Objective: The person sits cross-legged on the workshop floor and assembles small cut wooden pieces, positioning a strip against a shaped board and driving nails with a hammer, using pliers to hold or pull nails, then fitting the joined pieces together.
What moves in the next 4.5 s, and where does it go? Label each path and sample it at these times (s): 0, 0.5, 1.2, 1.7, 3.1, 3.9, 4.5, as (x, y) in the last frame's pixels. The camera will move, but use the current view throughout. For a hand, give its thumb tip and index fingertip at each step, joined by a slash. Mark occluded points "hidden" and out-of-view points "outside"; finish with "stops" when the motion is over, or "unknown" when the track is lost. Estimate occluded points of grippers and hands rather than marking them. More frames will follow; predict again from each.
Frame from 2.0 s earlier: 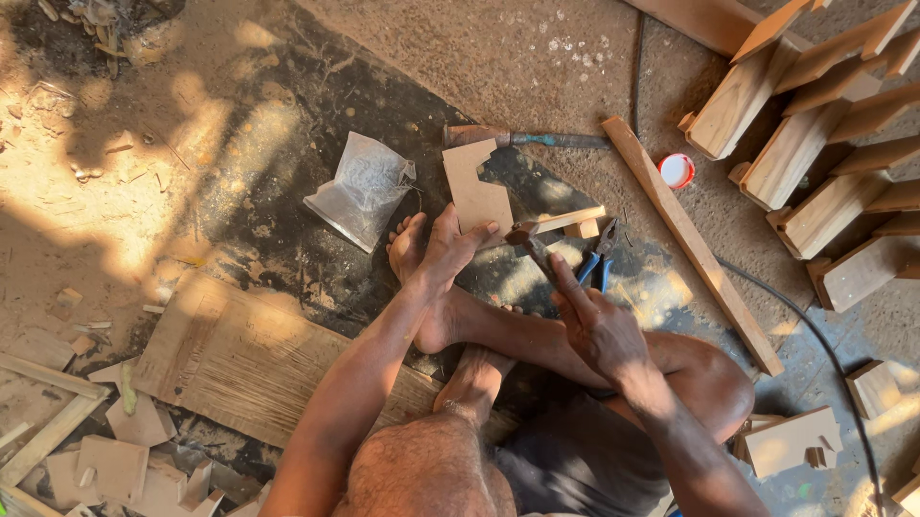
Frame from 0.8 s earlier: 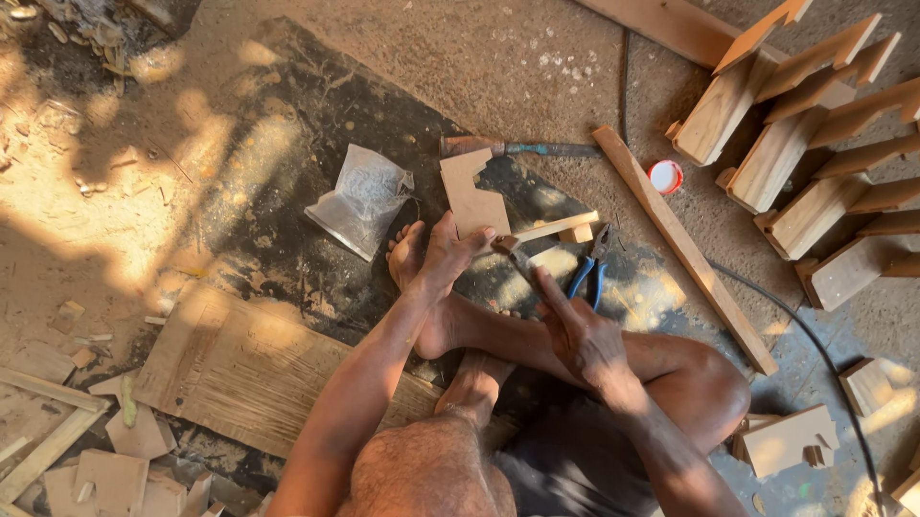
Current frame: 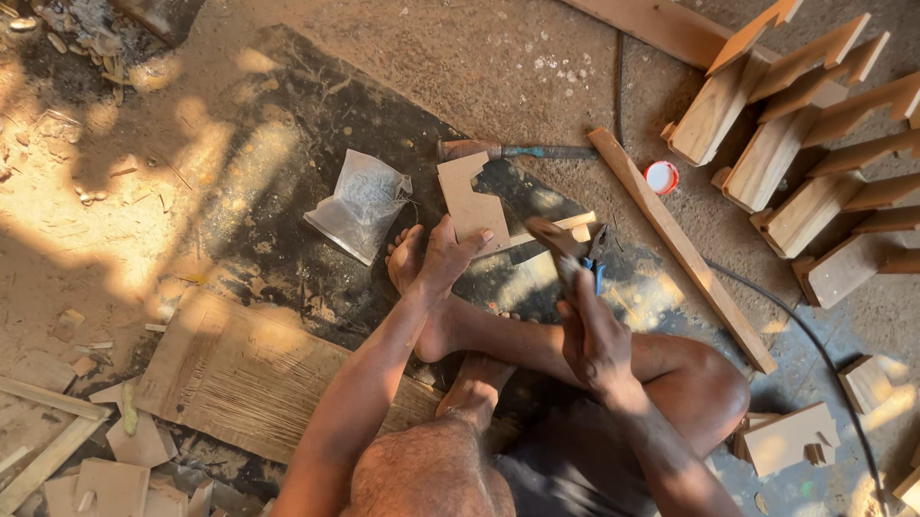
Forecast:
hammer with wooden handle: (565, 256) (532, 261) (570, 258) hidden hidden hidden (567, 290)
wooden assembly with notched side boards: (497, 223) (498, 219) (534, 191) (602, 222) (605, 255) (581, 276) (566, 295)
left hand: (489, 232)/(481, 218) (488, 229)/(484, 217) (461, 212)/(482, 206) (512, 251)/(533, 243) (498, 242)/(536, 241) (492, 248)/(523, 253) (497, 240)/(501, 213)
right hand: (563, 306)/(579, 273) (553, 313)/(552, 271) (577, 273)/(631, 230) (563, 262)/(656, 210) (615, 316)/(629, 258) (561, 331)/(579, 287) (621, 346)/(583, 306)

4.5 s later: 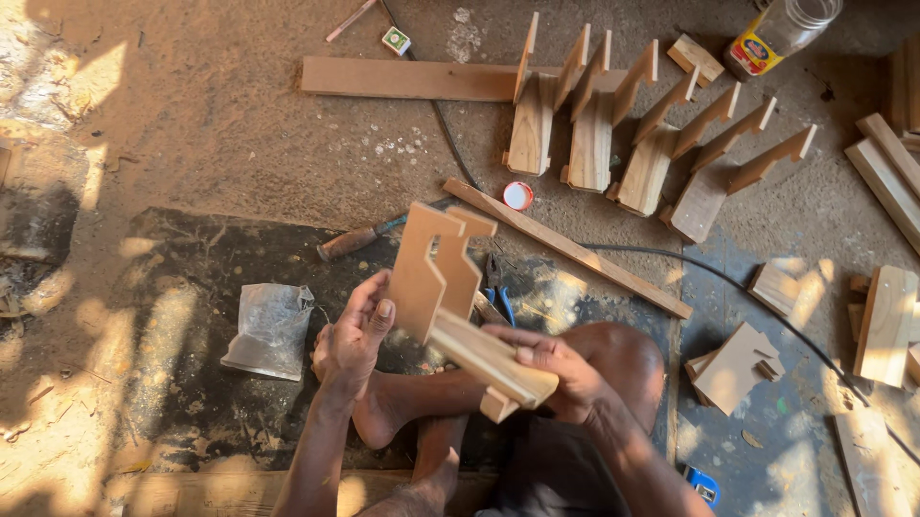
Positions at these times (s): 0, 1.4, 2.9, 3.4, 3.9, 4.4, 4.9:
wooden assembly with notched side boards: (467, 327) (467, 105) stops
pale wooden plank with cross block: (885, 325) (885, 325) (885, 325) (873, 321) (826, 311) (497, 315) (388, 292)
left hand: (382, 309)/(386, 281) (371, 376)/(361, 357) unknown
right hand: (522, 352)/(490, 330) (654, 299)/(668, 278) (820, 354)/(919, 374) (809, 352)/(865, 377) (850, 364)/(822, 368) (578, 304)/(546, 293) (467, 319)/(467, 277)

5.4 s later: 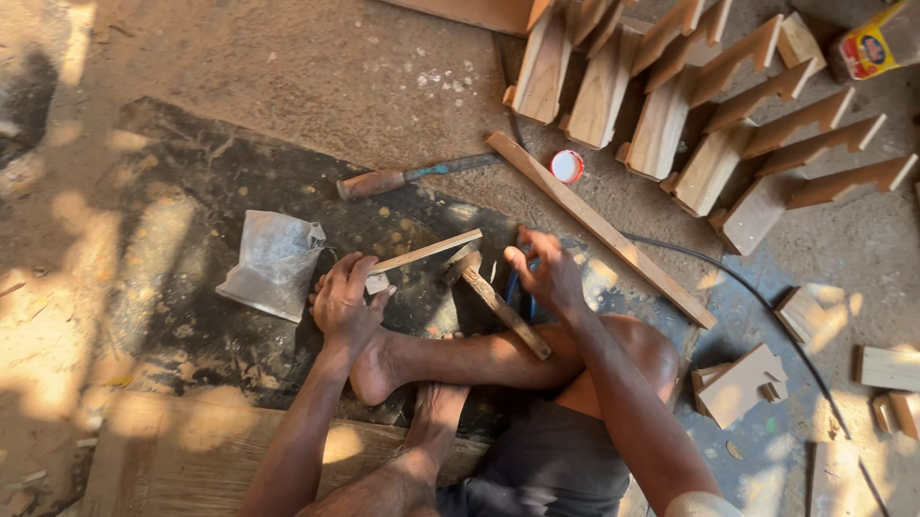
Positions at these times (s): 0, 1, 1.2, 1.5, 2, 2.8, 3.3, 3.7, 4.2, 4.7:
right hand: (511, 258)/(529, 242) (568, 181)/(564, 165) (563, 180)/(570, 161) (570, 178)/(574, 161) (563, 204)/(564, 182) (495, 269)/(466, 235) (467, 276)/(455, 236) (468, 280)/(488, 225) (512, 232)/(538, 192) (550, 169)/(568, 147)

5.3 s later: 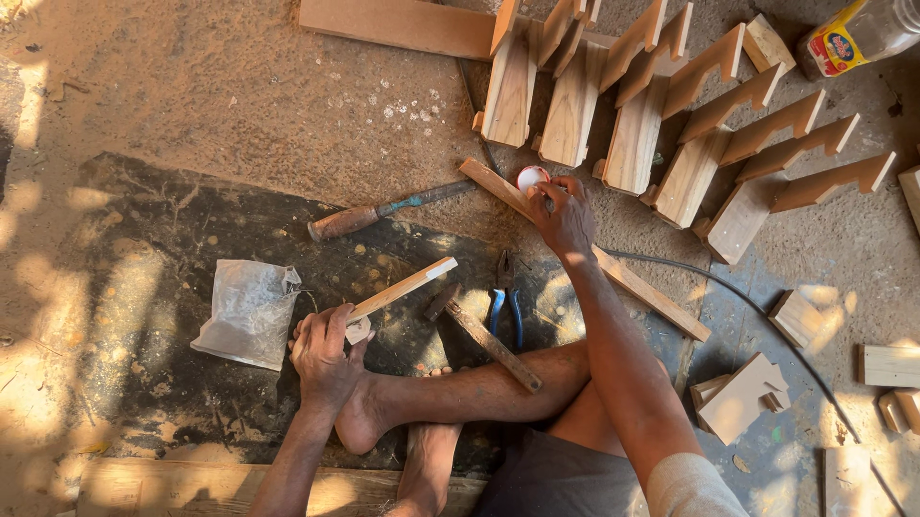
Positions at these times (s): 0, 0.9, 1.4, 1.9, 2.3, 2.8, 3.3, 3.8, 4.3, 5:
pale wooden plank with cross block: (400, 289) (401, 287) (402, 288) (402, 286) (401, 287) (401, 288) (395, 286) (388, 290) (378, 297) (379, 293)
notched brown fibreboard piece: (739, 396) (739, 396) (739, 396) (739, 396) (739, 396) (739, 396) (739, 396) (739, 396) (739, 396) (758, 408)
left hand: (366, 337)/(349, 305) (364, 336)/(348, 304) (363, 335)/(348, 304) (364, 335)/(346, 303) (363, 337)/(345, 304) (363, 335)/(345, 303) (369, 336)/(339, 297) (363, 339)/(330, 300) (352, 345)/(324, 310) (351, 342)/(321, 309)
right hand: (530, 193)/(540, 186) (551, 191)/(550, 174) (460, 303)/(430, 279) (462, 302)/(431, 275) (436, 317)/(414, 280) (462, 309)/(456, 266) (478, 305)/(491, 257) (606, 330)/(650, 300) (695, 413)/(813, 446) (706, 400)/(810, 435)

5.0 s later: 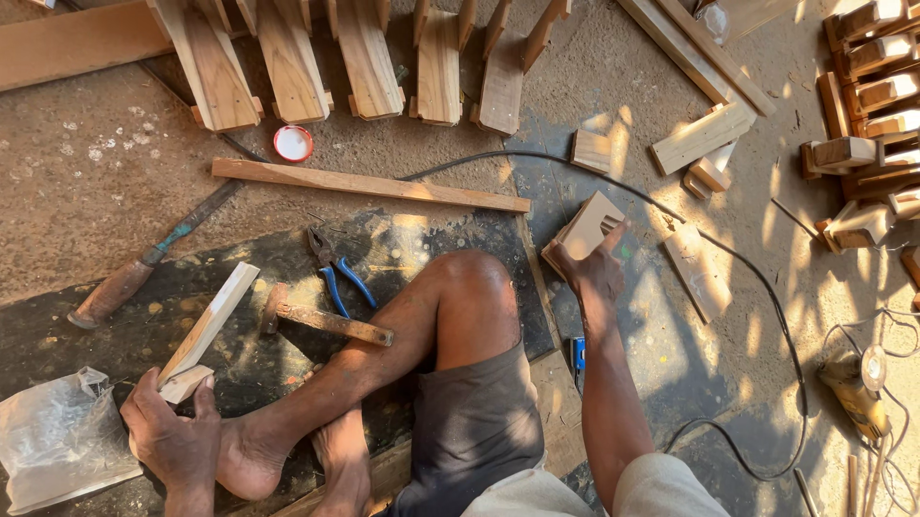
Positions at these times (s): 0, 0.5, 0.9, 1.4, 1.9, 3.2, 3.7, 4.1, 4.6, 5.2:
pale wooden plank with cross block: (208, 325) (207, 324) (207, 328) (219, 309) (219, 308) (223, 296) (200, 281) (147, 318) stops
notched brown fibreboard piece: (591, 230) (605, 238) (582, 205) (282, 196) (185, 190) (181, 189) (158, 206) (206, 243) (211, 239) (214, 241)
notched brown fibreboard piece: hidden hidden (610, 191) (274, 166) (191, 162) (205, 173) stops
left hand: (212, 386)/(150, 375) (210, 387)/(150, 375) (212, 381)/(155, 372) (210, 371)/(161, 356) (206, 372)/(159, 349) (224, 247)/(153, 205) (218, 253)/(167, 212) (251, 293)/(226, 259) stops
right hand: (554, 247)/(635, 228) (582, 259)/(645, 246) (613, 236)/(569, 214) (314, 196)/(282, 195) (208, 176)/(203, 163) (273, 260)/(244, 202) (274, 260)/(249, 197) (275, 264)/(249, 199) (289, 246)/(286, 187) (267, 254)/(293, 197)

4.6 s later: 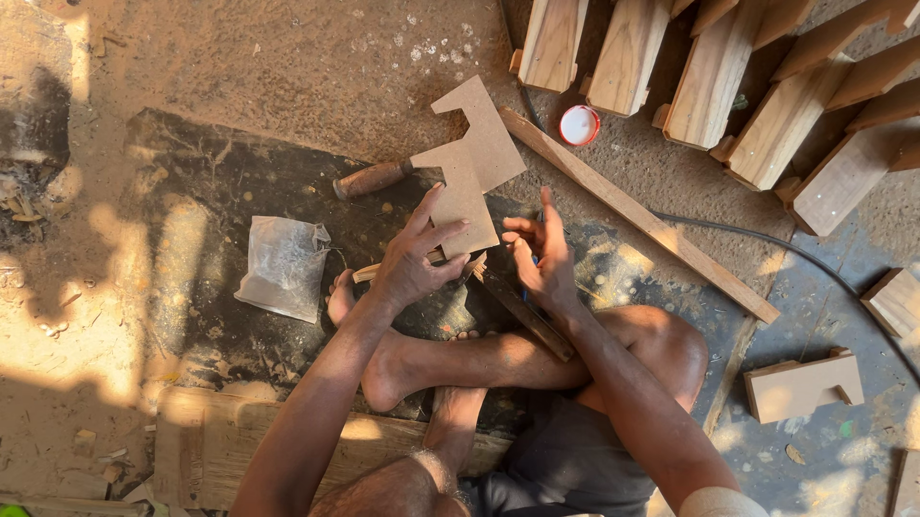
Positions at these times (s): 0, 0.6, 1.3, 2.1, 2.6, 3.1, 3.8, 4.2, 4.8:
left hand: (464, 262)/(466, 227) (465, 265)/(468, 226) (426, 240)/(410, 205) (345, 245)/(335, 223) (461, 253)/(463, 244) (466, 252)/(471, 253) stops
right hand: (514, 239)/(547, 189) (497, 242)/(544, 198) (502, 239)/(543, 199) (499, 241)/(541, 200) (498, 243)/(539, 202) (496, 243)/(537, 202) (495, 244)/(536, 203) (496, 244)/(535, 203) (503, 283)/(547, 228)

